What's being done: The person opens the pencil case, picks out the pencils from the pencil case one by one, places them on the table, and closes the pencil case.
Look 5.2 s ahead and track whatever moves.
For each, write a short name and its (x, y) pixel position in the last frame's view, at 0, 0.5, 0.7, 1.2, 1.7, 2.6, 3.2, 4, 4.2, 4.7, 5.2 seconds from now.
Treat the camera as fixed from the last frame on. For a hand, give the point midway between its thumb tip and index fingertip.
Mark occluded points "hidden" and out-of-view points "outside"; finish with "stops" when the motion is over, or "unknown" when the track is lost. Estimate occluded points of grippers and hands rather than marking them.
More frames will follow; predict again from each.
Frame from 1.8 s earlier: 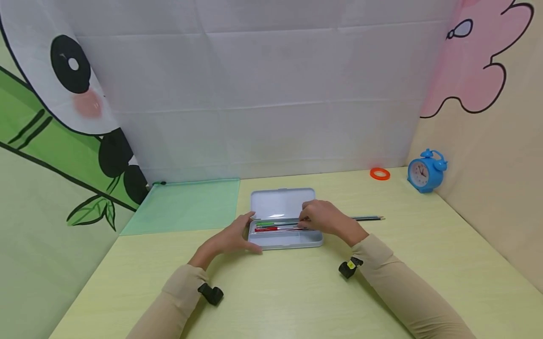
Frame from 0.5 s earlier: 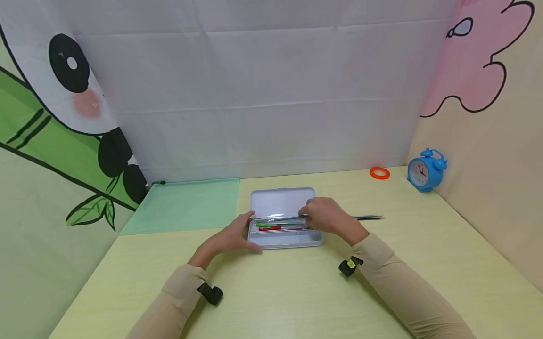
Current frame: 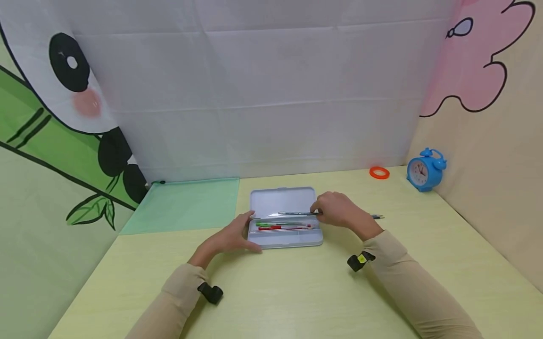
green striped pencil: (307, 214) (326, 204) (334, 204) (346, 204) (351, 209) (349, 223) stops
right hand: (307, 215) (324, 207) (331, 209) (343, 207) (345, 212) (340, 222) (341, 224) (339, 221) stops

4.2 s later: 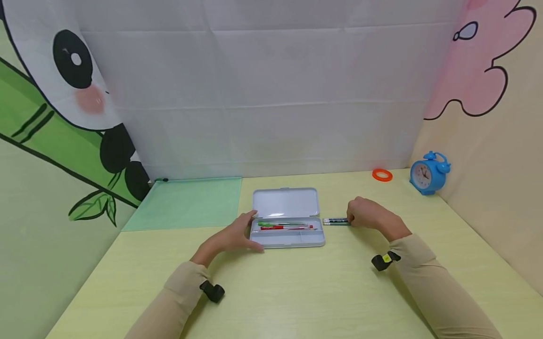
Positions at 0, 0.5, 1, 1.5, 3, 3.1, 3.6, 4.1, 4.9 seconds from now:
right hand: (342, 222) (341, 222) (339, 222) (339, 222) (333, 220) (329, 219) (309, 220) (286, 227) (276, 230)

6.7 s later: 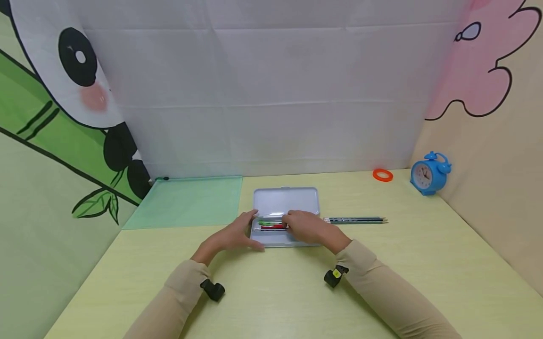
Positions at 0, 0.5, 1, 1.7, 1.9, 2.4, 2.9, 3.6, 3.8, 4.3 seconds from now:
dark blue pencil: (288, 227) (288, 226) (293, 226) (309, 211) (318, 214) (340, 218) (352, 226) stops
right hand: (278, 229) (276, 228) (283, 226) (304, 215) (311, 216) (330, 221) (341, 227) (345, 230) (345, 229) (343, 226)

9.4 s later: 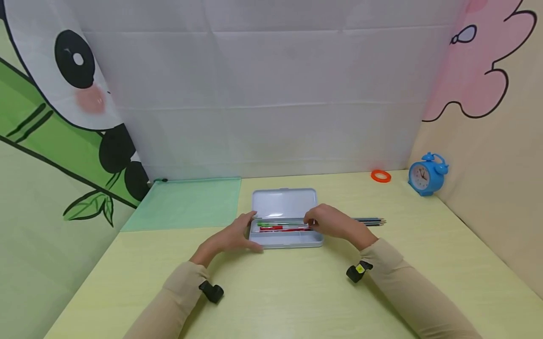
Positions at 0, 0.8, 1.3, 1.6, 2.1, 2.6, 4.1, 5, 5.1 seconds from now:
red pencil: (287, 231) (287, 231) (287, 231) (287, 230) (287, 227) (286, 223) (286, 225) (293, 212) (296, 211)
right hand: (299, 227) (296, 226) (294, 227) (293, 227) (294, 227) (288, 222) (276, 226) (290, 214) (292, 212)

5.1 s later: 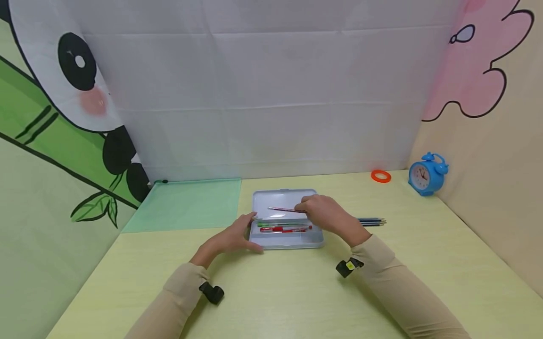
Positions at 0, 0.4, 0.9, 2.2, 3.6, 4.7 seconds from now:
red pencil: (296, 211) (314, 207) (333, 215) (356, 225) (354, 232) (352, 229)
right hand: (293, 212) (311, 209) (328, 217) (346, 227) (346, 230) (341, 227)

